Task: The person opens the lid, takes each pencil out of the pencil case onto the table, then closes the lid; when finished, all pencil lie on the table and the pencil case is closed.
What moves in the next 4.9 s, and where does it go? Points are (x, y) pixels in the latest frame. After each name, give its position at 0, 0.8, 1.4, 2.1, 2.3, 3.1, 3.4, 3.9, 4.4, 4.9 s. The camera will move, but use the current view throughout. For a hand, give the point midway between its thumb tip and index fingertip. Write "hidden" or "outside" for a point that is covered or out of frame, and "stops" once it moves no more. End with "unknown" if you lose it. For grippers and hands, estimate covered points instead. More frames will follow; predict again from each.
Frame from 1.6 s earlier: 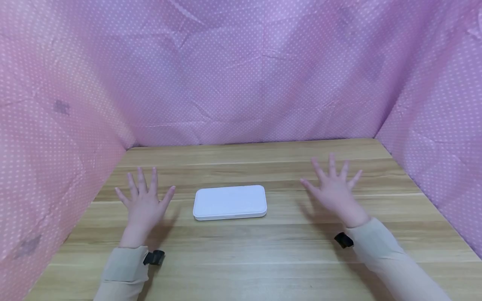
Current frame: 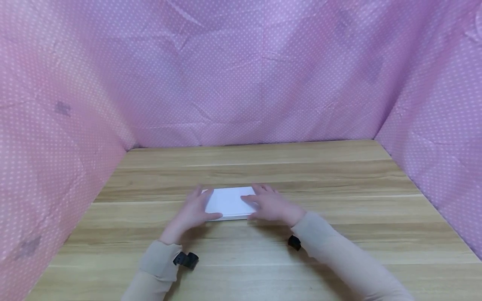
white pencil case lid: (229, 201) (230, 201) (230, 202) (230, 200) (230, 200) (228, 196) (228, 194) (228, 186) (227, 178) (227, 174)
left hand: (214, 202) (218, 207) (218, 207) (217, 207) (218, 207) (207, 205) (204, 204) (202, 196) stops
right hand: (243, 209) (243, 210) (241, 208) (241, 208) (242, 208) (243, 200) (243, 196) (245, 184) (253, 168) (258, 160)

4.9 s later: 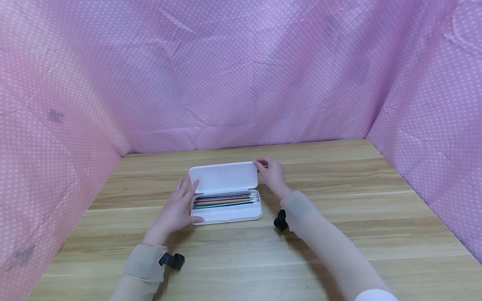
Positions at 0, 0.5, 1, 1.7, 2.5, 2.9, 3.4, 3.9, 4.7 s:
right hand: (253, 163) (254, 169) (252, 172) (238, 204) (232, 200) stops

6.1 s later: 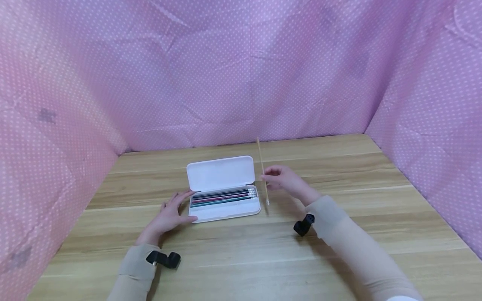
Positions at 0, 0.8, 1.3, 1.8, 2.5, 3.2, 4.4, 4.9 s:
yellow pencil: (263, 172) (277, 180) (275, 184) (274, 186) (273, 186) stops
right hand: (260, 179) (275, 178) (273, 183) (272, 186) (271, 186) (271, 183) (228, 189) (219, 193)

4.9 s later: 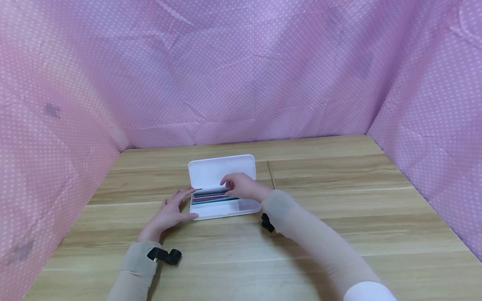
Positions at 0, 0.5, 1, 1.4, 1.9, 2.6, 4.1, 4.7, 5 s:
red pencil: (222, 196) (222, 196) (222, 196) (222, 196) (222, 196) (223, 196) (223, 192) (226, 183) (233, 179)
right hand: (221, 192) (224, 195) (224, 197) (225, 197) (225, 198) (225, 198) (225, 195) (226, 188) (232, 183)

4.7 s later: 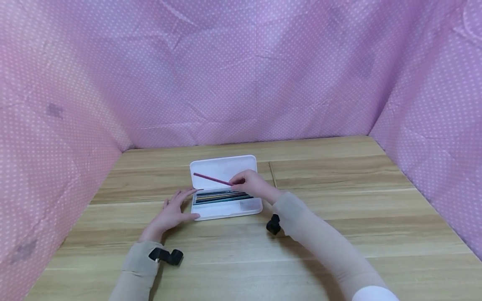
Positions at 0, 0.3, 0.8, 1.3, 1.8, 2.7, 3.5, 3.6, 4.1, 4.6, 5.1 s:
red pencil: (227, 183) (234, 179) (254, 175) (271, 176) (283, 176) (284, 182) (282, 186) (282, 186) (282, 186) (280, 187) (278, 185)
right hand: (227, 188) (233, 183) (253, 180) (269, 179) (281, 177) (282, 185) stops

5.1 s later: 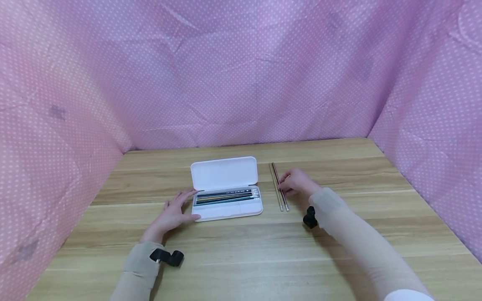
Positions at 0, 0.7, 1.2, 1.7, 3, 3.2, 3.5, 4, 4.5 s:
right hand: (278, 187) (251, 192) (235, 197) (231, 197) (229, 199) (229, 199) (229, 199) (230, 196) (226, 194)

